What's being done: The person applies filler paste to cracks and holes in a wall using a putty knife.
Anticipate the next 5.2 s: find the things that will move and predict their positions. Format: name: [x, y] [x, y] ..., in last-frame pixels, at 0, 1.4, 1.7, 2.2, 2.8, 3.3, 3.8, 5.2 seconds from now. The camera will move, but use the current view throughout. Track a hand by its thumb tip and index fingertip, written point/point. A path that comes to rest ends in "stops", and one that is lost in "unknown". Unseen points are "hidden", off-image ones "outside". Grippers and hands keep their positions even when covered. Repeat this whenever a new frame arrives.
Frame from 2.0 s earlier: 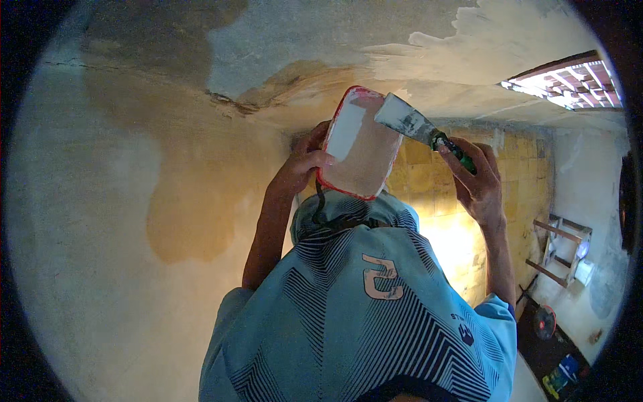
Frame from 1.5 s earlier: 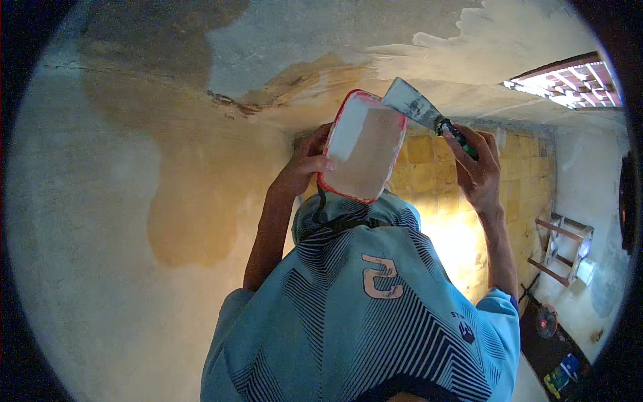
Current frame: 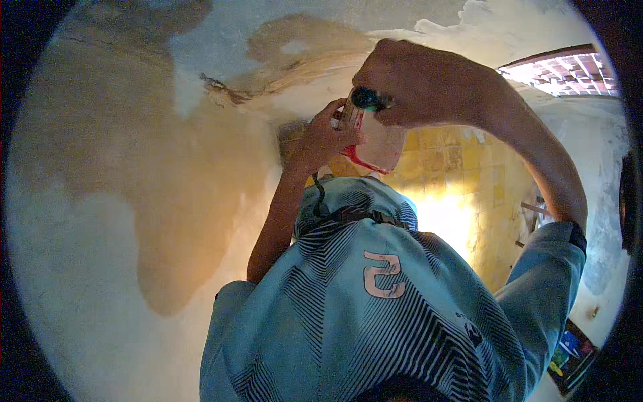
red-rimmed plastic tub of filler: [374, 141] [359, 113] [355, 109] [315, 119] [255, 110] [239, 108] [233, 110] [233, 102]
putty knife with green and black handle: [364, 100] [426, 111] [412, 139] [386, 137] [352, 66] [361, 63] [351, 67] [331, 56]
left hand: [365, 140]/[346, 107] [339, 130]/[335, 106] [335, 122]/[335, 103] [293, 129]/[302, 122] [233, 129]/[240, 115] [209, 127]/[223, 113] [203, 124]/[221, 113] [200, 118]/[218, 104]
right hand: [386, 103]/[372, 86] [452, 96]/[442, 95] [443, 161]/[433, 149] [396, 157]/[388, 146] [342, 68]/[360, 63] [347, 63]/[371, 62] [335, 66]/[361, 66] [317, 60]/[344, 56]

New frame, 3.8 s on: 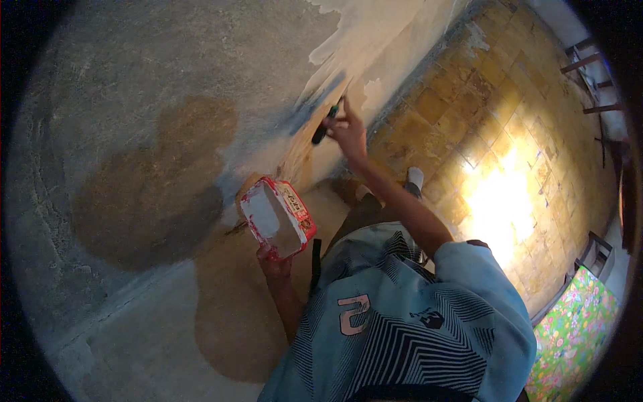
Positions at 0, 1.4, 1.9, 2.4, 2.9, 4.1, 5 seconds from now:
putty knife with green and black handle: [333, 113] [309, 121] [324, 92] [328, 98] [315, 129] [339, 94] [327, 111]
left hand: [263, 246]/[271, 226] [257, 245]/[263, 223] [257, 243]/[264, 224] [255, 245]/[261, 224] [260, 244]/[262, 223] [256, 248]/[259, 224] [256, 253]/[257, 231]
right hand: [320, 125]/[340, 102] [302, 135]/[319, 110] [315, 107]/[334, 82] [318, 111]/[342, 82] [310, 137]/[331, 101] [328, 109]/[350, 77] [316, 128]/[335, 98]

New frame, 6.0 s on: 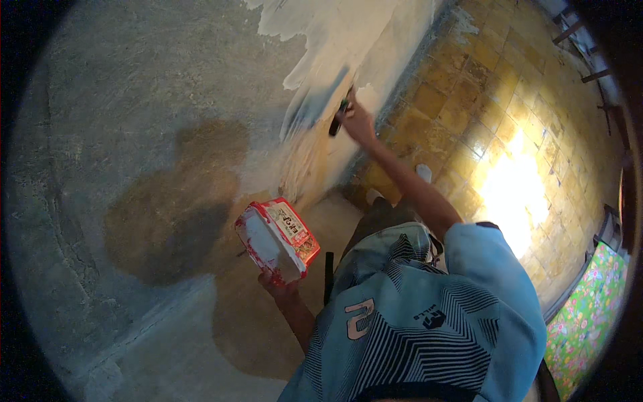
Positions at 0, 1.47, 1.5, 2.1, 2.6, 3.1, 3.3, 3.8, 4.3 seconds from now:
red-rimmed plastic tub of filler: [277, 240] [313, 194] [316, 191] [339, 179] [354, 170] [352, 161] [339, 177] [334, 188] [334, 186]
putty knife with green and black handle: [344, 106] [386, 154] [391, 155] [462, 186] [363, 172] [357, 188] [341, 211] [364, 203] [382, 210]
left hand: [267, 272]/[270, 250] [295, 222]/[295, 200] [299, 219]/[299, 194] [319, 206]/[317, 167] [339, 194]/[329, 161] [341, 198]/[327, 158] [331, 211]/[319, 170] [321, 222]/[315, 185] [322, 218]/[318, 186]
right hand: [335, 117]/[350, 91] [394, 179]/[386, 152] [403, 179]/[392, 154] [473, 188]/[465, 178] [381, 169]/[385, 157] [370, 184]/[372, 168] [356, 206]/[355, 190] [388, 198]/[384, 192] [408, 221]/[398, 209]

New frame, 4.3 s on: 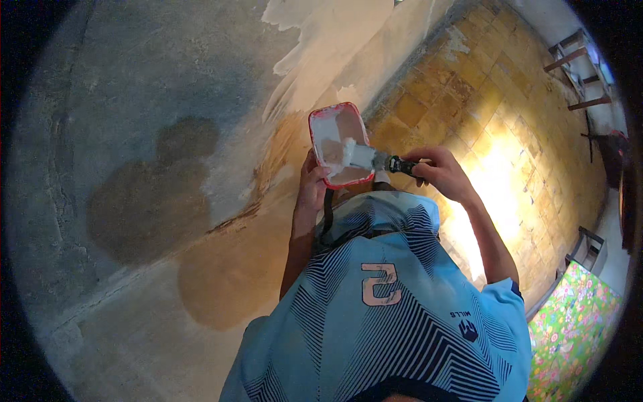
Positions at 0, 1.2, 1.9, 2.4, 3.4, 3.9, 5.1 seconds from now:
red-rimmed plastic tub of filler: [341, 144] [344, 132] [340, 130] [339, 128] [310, 155] [310, 159] [335, 129]
putty knife with green and black handle: [388, 163] [393, 156] [387, 151] [388, 97] [333, 14] [359, 1] [438, 143]
left hand: [326, 171]/[324, 145] [331, 157]/[332, 133] [328, 156]/[327, 132] [323, 152]/[323, 129] [294, 179]/[299, 159] [293, 183]/[298, 164] [320, 152]/[323, 131]
right hand: [412, 173]/[402, 164] [414, 163]/[403, 162] [411, 170]/[393, 155] [404, 118]/[388, 92] [313, 24]/[345, 8] [340, 8]/outside [466, 156]/[436, 144]

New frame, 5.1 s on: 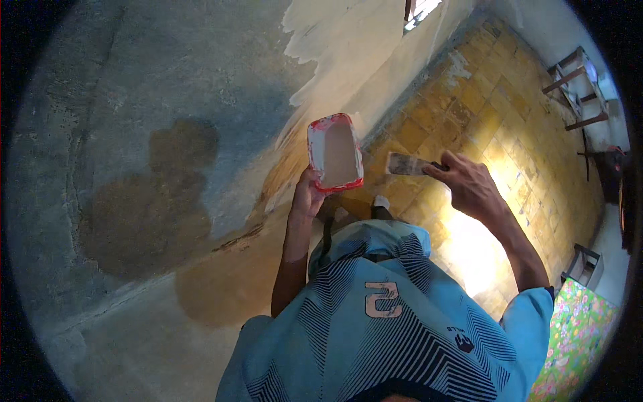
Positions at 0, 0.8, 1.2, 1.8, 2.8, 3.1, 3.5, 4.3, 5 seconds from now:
red-rimmed plastic tub of filler: [335, 153] [343, 155] [337, 158] [308, 174] [300, 182] [299, 183] [300, 184] [325, 166] [312, 176]
putty knife with green and black handle: [427, 168] [415, 148] [440, 159] [364, 50] [324, 51] [335, 54] [306, 68] [374, 114] [342, 57]
left hand: [319, 174]/[323, 154] [324, 178]/[325, 149] [318, 180]/[321, 151] [290, 193]/[295, 175] [281, 203]/[287, 184] [280, 204]/[288, 184] [282, 203]/[288, 186] [301, 185]/[311, 164] [294, 195]/[302, 177]
right hand: [453, 180]/[425, 169] [436, 157]/[413, 141] [453, 156]/[439, 150] [351, 56]/[375, 45] [297, 70]/[321, 48] [311, 68]/[332, 58] [282, 89]/[321, 52] [379, 115]/[367, 99] [343, 56]/[355, 44]

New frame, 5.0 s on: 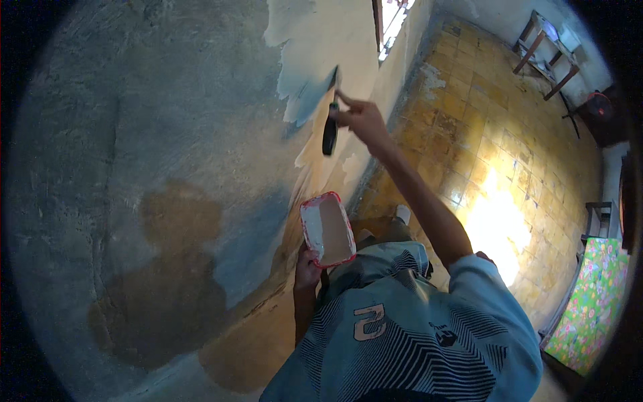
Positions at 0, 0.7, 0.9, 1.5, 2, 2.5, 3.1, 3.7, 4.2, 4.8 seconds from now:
red-rimmed plastic tub of filler: [328, 230] [326, 229] [329, 228] [328, 229] [326, 233] [324, 240] [337, 260] [340, 233] [343, 219] [366, 200]
putty knife with green and black handle: [334, 110] [317, 136] [345, 84] [354, 79] [339, 121] [301, 176] [308, 222] [319, 128] [376, 194] [442, 178]
left hand: [314, 252]/[317, 232] [311, 245]/[315, 234] [312, 244]/[316, 236] [314, 246]/[318, 236] [311, 248]/[316, 235] [312, 251]/[317, 236] [309, 286]/[316, 266] [324, 255]/[324, 236] [325, 236]/[331, 215] [352, 220]/[341, 196]
right hand: [335, 110]/[342, 93] [318, 137]/[329, 115] [339, 89]/[348, 78] [348, 83]/[355, 71] [334, 129]/[344, 109] [303, 178]/[313, 154] [313, 224]/[311, 196] [313, 136]/[328, 113] [397, 216]/[376, 196] [460, 181]/[438, 174]

